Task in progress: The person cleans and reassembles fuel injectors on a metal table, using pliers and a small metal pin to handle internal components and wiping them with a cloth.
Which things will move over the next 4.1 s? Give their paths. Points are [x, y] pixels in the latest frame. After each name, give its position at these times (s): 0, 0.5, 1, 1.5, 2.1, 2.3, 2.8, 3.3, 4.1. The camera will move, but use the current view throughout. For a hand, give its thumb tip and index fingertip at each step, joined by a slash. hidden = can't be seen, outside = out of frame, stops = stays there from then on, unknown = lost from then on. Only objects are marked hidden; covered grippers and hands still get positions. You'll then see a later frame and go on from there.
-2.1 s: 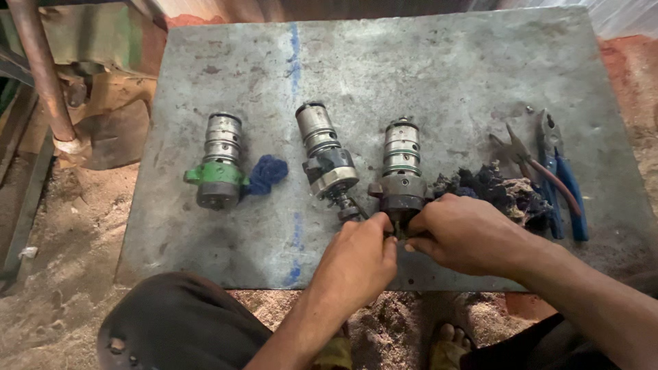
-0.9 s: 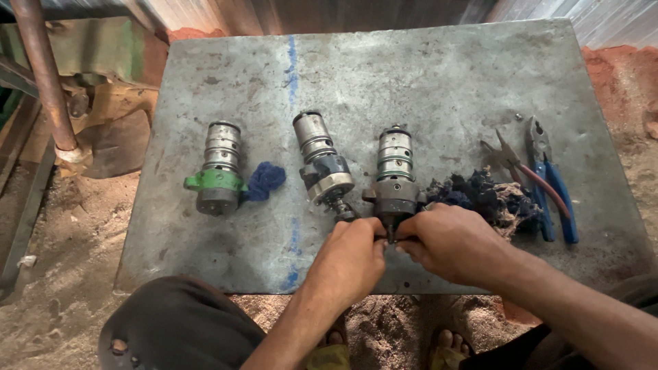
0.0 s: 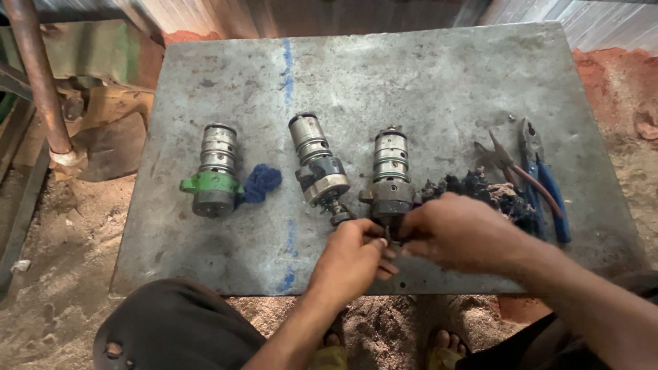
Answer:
left hand: [381, 239]/[388, 236] [384, 229]/[381, 251] [370, 234]/[394, 252] [383, 228]/[413, 250] [377, 229]/[416, 243] [370, 226]/[408, 240] [372, 227]/[408, 246] [393, 227]/[410, 251] [391, 228]/[411, 251]
right hand: [408, 252]/[414, 250] [401, 244]/[403, 244] [391, 201]/[411, 166] [375, 187]/[420, 164] [374, 184]/[414, 157] [375, 184]/[414, 156] [377, 185]/[415, 152] stops

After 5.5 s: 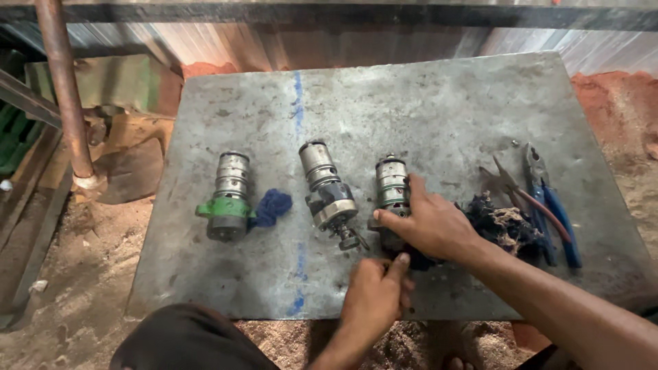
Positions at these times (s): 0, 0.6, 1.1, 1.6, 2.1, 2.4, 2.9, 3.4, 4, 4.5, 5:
left hand: [403, 258]/[406, 290] [398, 255]/[409, 287] [399, 258]/[409, 288] [399, 254]/[397, 286] [333, 174]/[300, 167] [332, 178]/[304, 175] [299, 209]/[293, 197] [294, 188]/[289, 169] [334, 196]/[323, 181] [333, 199]/[325, 184] [334, 202]/[325, 185]
right hand: [381, 217]/[412, 180] [378, 217]/[412, 172] [378, 218]/[411, 177] [377, 218]/[413, 174] [373, 217]/[409, 175] [382, 216]/[411, 188] [441, 242]/[430, 221] [444, 242]/[421, 212] [424, 230]/[412, 200] [421, 234]/[409, 208] [420, 232]/[410, 207]

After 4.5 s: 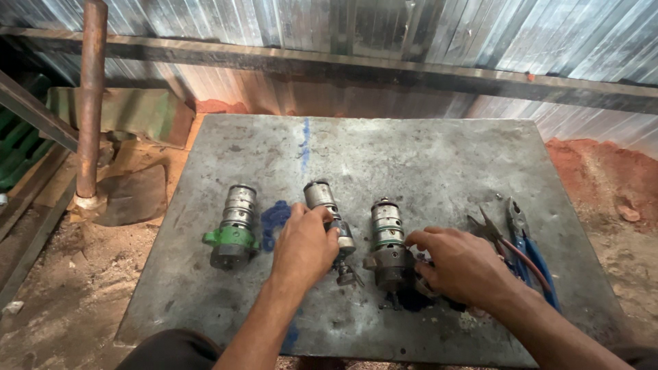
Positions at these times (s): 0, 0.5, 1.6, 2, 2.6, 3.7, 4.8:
fuel injector with green collar: [235, 227] [235, 227] [235, 227] [235, 227] [235, 227] [270, 262] [326, 266]
fuel injector with black and silver collar: [330, 228] [330, 228] [328, 226] [329, 228] [334, 158] stops
fuel injector with dark gray collar: [390, 248] [390, 248] [387, 245] [387, 244] [371, 161] [370, 168] [370, 168]
small L-shaped hex key: [357, 277] [357, 277] [357, 277] [357, 277] [357, 277] [351, 269] [398, 235]
left hand: [337, 231]/[330, 217] [338, 235]/[330, 218] [353, 297]/[338, 209] [348, 291]/[338, 215] [331, 210]/[323, 163] [320, 270]/[276, 259] [342, 204]/[365, 211]
right hand: [418, 271]/[407, 245] [418, 269]/[408, 244] [389, 322]/[378, 241] [387, 313]/[381, 237] [379, 209]/[386, 159] [364, 291]/[356, 275] [404, 244]/[403, 233]

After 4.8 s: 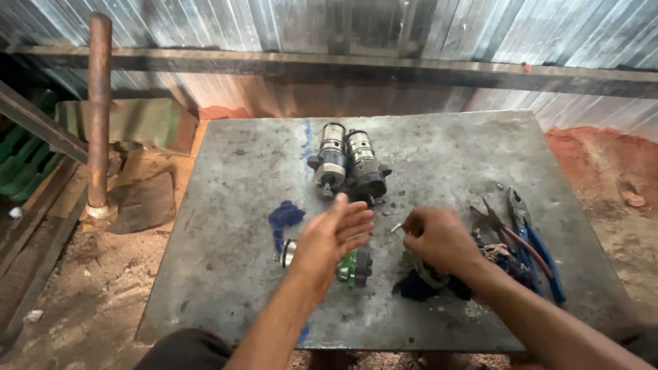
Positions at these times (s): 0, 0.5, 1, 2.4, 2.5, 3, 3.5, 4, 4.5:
small L-shaped hex key: [399, 227] [403, 240] stops
small blue cloth scrap: [285, 219] [285, 219] [285, 219] [285, 219] [285, 219] [289, 214] [259, 172] stops
dark navy rag: [432, 280] [451, 268] [414, 244] [435, 211] [433, 229] [465, 246] [496, 214] [500, 196] [554, 173]
navy and pink tangled rag: [495, 262] [488, 293] hidden hidden hidden [478, 289] [453, 248] [400, 244] [369, 261]
left hand: [343, 198]/[366, 204] [315, 185]/[378, 192] [400, 226]/[408, 226] [384, 224]/[386, 198] [401, 241]/[400, 204] [286, 217]/[286, 198] [375, 216]/[360, 181] [383, 232]/[381, 220] [378, 235]/[380, 190]
right hand: [406, 235]/[405, 225] [448, 250]/[442, 238] [423, 247]/[397, 205] [476, 175]/[457, 173] [426, 250]/[416, 197] [454, 272]/[444, 243] [497, 181]/[476, 191] [530, 141]/[488, 165] [626, 129]/[568, 138]

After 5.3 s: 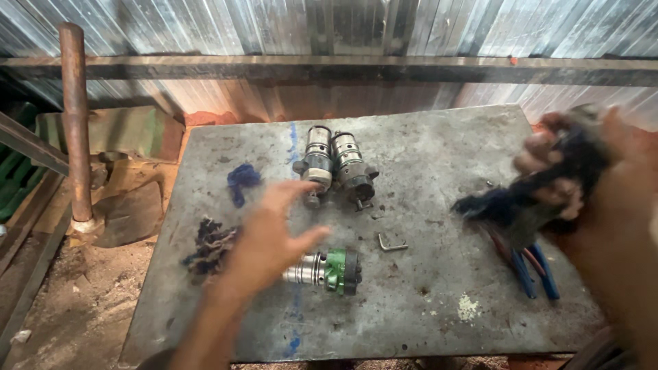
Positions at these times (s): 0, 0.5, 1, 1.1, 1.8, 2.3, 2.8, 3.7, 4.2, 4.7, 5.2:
fuel injector with green collar: [317, 269] [317, 269] [317, 269] [315, 266] [267, 235] [258, 238] [261, 239] [258, 240] [257, 235] [257, 240] [260, 235]
small L-shaped hex key: [391, 246] [391, 246] [391, 246] [391, 246] [436, 182] [449, 184] stops
dark navy rag: [550, 180] [403, 213] [483, 182] [473, 194] [447, 178] [393, 174] [301, 345] outside [419, 308] [395, 201] [316, 329]
left hand: [330, 230]/[316, 181] [378, 248]/[394, 226] [350, 274]/[348, 219] [352, 290]/[351, 230] [310, 251]/[301, 210] [302, 249]/[290, 210] [304, 249]/[292, 208] [304, 248]/[292, 207] [302, 250]/[289, 209] [305, 248]/[293, 211] [307, 250]/[295, 205]
right hand: [624, 113]/[560, 128] [400, 260]/[370, 217] [492, 176]/[477, 159] [482, 182]/[463, 175] [441, 185]/[448, 158] [399, 202]/[394, 180] [352, 357]/[318, 334] [530, 363]/[518, 332] [450, 329]/[430, 298] [415, 221]/[408, 186] [371, 328]/[349, 312]

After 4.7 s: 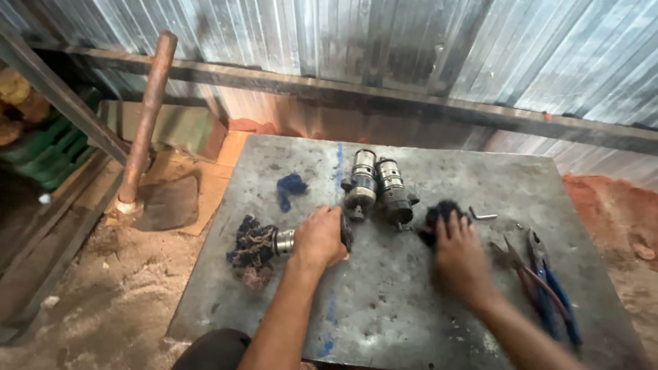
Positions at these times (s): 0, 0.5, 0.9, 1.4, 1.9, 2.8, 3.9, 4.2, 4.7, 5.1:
fuel injector with green collar: [313, 237] [314, 233] [319, 237] [408, 240] [404, 239] [409, 240] [410, 246] [416, 250] [415, 246] [407, 244]
small L-shaped hex key: [482, 216] [482, 216] [482, 216] [475, 217] [464, 215] [445, 243] [431, 240] [434, 246] [439, 238] [443, 231]
dark navy rag: [443, 221] [381, 314] [380, 337] [391, 321] stops
left hand: [344, 253]/[337, 218] [346, 255]/[339, 213] [340, 242]/[345, 210] [432, 262]/[413, 217] [422, 261]/[407, 214] [425, 262]/[413, 210] [437, 266]/[413, 221] [428, 269]/[424, 227] [431, 256]/[434, 222] [429, 236]/[429, 225]
right hand: [444, 244]/[442, 212] [400, 333]/[380, 316] [396, 353]/[377, 309] [484, 230]/[480, 224] [479, 217]/[463, 213] [449, 241]/[443, 232] [438, 249]/[433, 236] [446, 260]/[437, 246] [431, 250]/[426, 237] [524, 228]/[536, 231]

